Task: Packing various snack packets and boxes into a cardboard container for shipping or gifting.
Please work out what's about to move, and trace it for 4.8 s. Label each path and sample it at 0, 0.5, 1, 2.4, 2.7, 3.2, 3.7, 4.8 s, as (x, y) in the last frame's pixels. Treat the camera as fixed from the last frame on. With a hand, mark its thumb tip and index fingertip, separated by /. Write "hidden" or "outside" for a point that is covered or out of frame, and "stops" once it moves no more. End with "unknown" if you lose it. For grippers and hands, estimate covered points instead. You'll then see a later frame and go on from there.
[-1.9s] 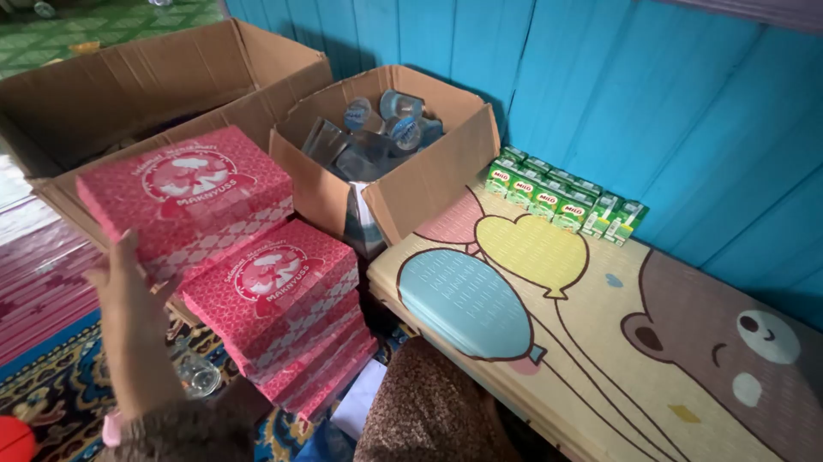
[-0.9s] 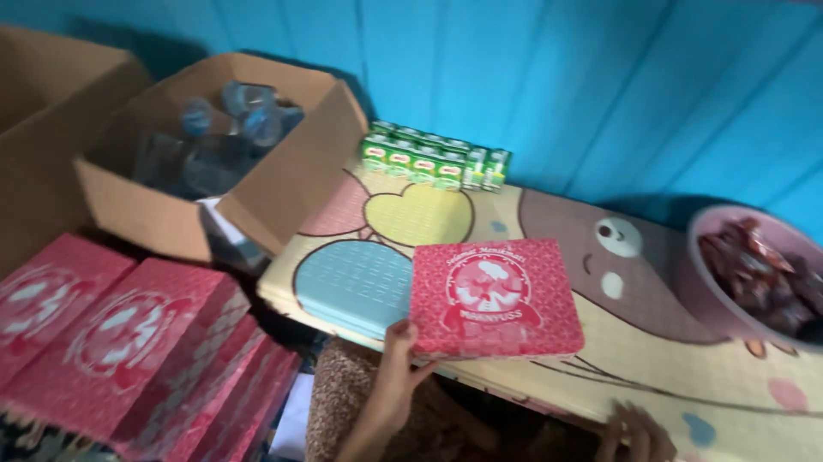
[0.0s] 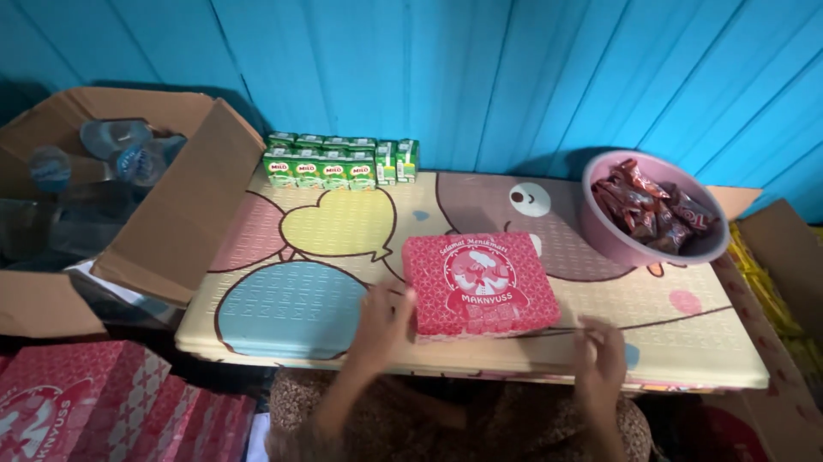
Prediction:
pink Maknyuss cardboard snack box: (480, 285) (481, 280) (484, 279) (507, 285) (504, 293) (495, 277) (499, 281) (486, 270)
left hand: (412, 296)/(400, 286) (402, 255)/(405, 223) (413, 272)/(422, 229) (433, 282)/(429, 230) (425, 269)/(428, 235) (413, 248)/(424, 246) (436, 254)/(434, 261) (448, 230)/(431, 231)
right hand: (578, 338)/(582, 322) (564, 263)/(558, 226) (544, 286)/(538, 230) (560, 269)/(554, 249) (569, 260)/(557, 250) (573, 241)/(551, 244) (553, 262)/(552, 257) (508, 232)/(532, 232)

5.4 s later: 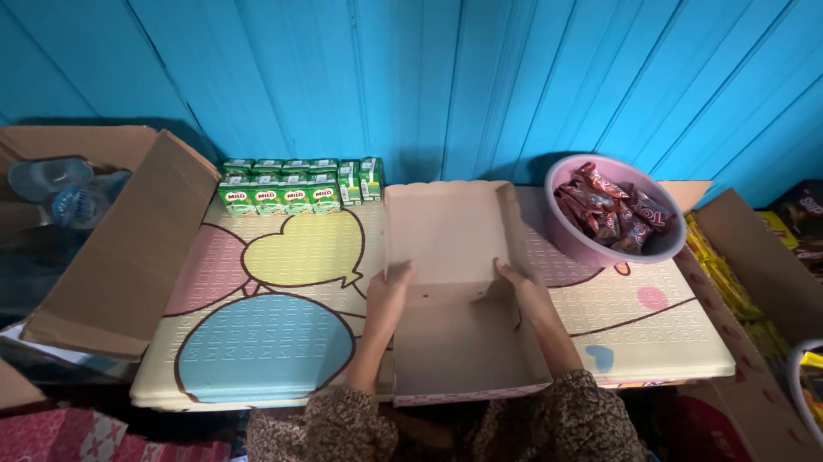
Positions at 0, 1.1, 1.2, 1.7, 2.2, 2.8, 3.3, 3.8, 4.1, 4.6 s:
pink Maknyuss cardboard snack box: (460, 298) (457, 279) (458, 279) (456, 276) (454, 274) (451, 275) (444, 272) (441, 272) (441, 276) (454, 307)
left hand: (417, 263)/(403, 272) (415, 252)/(393, 252) (401, 252)/(390, 251) (393, 263)/(397, 258) (391, 261)/(397, 259) (378, 326)/(378, 301) (391, 335)/(381, 310) (382, 343)/(374, 326) (381, 345)/(373, 335) (382, 387)/(373, 363)
right hand: (495, 262)/(511, 259) (494, 254)/(509, 252) (499, 255)/(514, 255) (520, 258)/(514, 251) (526, 262)/(519, 256) (535, 332)/(518, 305) (523, 339)/(517, 316) (523, 339)/(523, 324) (522, 344)/(522, 328) (523, 396)/(537, 366)

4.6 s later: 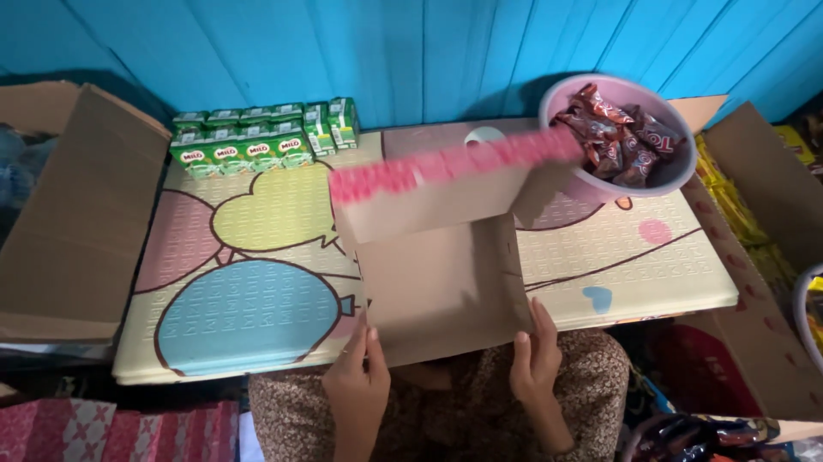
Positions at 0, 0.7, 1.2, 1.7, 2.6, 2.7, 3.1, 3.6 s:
pink Maknyuss cardboard snack box: (444, 250) (457, 306) (469, 328) (483, 344) (437, 274) (434, 265) (430, 256) (447, 250)
left hand: (372, 337)/(361, 315) (398, 333)/(354, 306) (385, 292)/(371, 276) (404, 318)/(375, 291) (343, 239)/(350, 253) (340, 228)/(350, 232) (351, 218)/(350, 213) (343, 223)/(356, 228)
right hand: (520, 335)/(535, 303) (527, 345)/(528, 325) (493, 355)/(482, 335) (445, 351)/(401, 342) (442, 362)/(440, 348) (442, 361)/(444, 342) (522, 267)/(533, 241) (507, 207)/(507, 208)

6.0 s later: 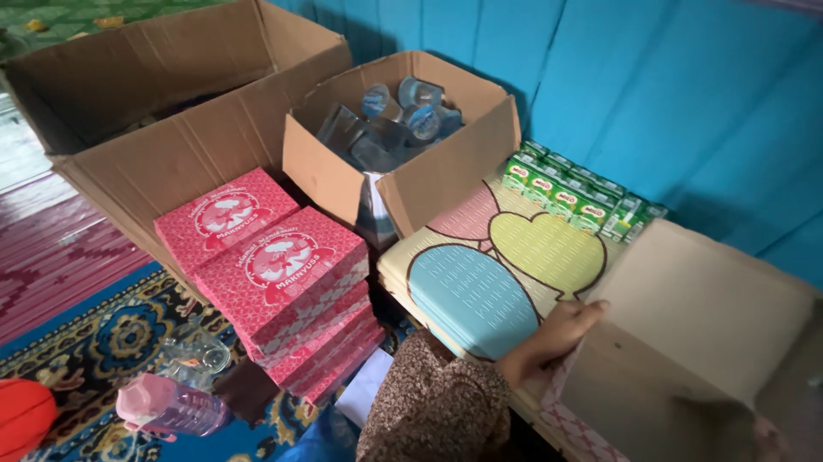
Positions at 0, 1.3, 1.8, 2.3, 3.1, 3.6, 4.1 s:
pink Maknyuss cardboard snack box: (688, 359) hidden hidden (591, 296) (679, 318) (684, 322) (682, 327)
right hand: (802, 415)/(753, 389) outside outside outside outside unknown

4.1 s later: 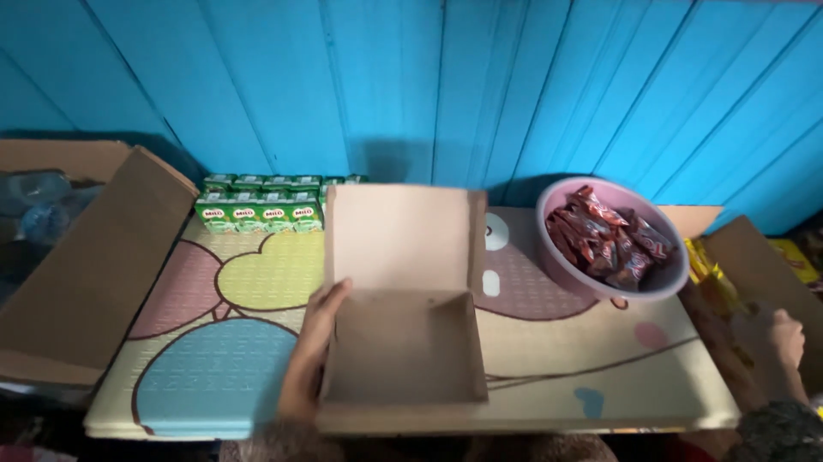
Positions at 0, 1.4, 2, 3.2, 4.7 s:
pink Maknyuss cardboard snack box: (404, 305) (368, 313) stops
yellow Nabati wafer packet: (728, 303) outside outside outside outside
left hand: (346, 286)/(353, 286) outside outside outside outside
right hand: (750, 315)/(775, 327) outside outside outside outside

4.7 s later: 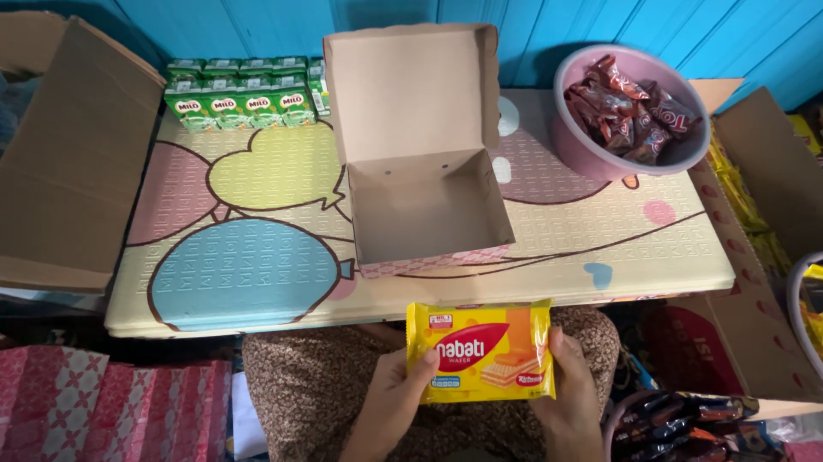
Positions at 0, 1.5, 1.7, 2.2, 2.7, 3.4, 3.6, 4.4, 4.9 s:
left hand: (433, 355)/(453, 367) (421, 350)/(445, 367) (425, 345)/(451, 346) (415, 347)/(431, 316) (419, 376)/(430, 317) (431, 392)/(423, 314) (427, 393)/(420, 314) (429, 395)/(421, 322) (432, 397)/(421, 324)
right hand: (557, 336)/(526, 339) (548, 331)/(530, 341) (547, 345)/(528, 321) (534, 365)/(534, 359) (537, 361)/(534, 356) (534, 375)/(557, 300) (533, 379)/(558, 299) (541, 389)/(561, 312) (537, 391)/(561, 311)

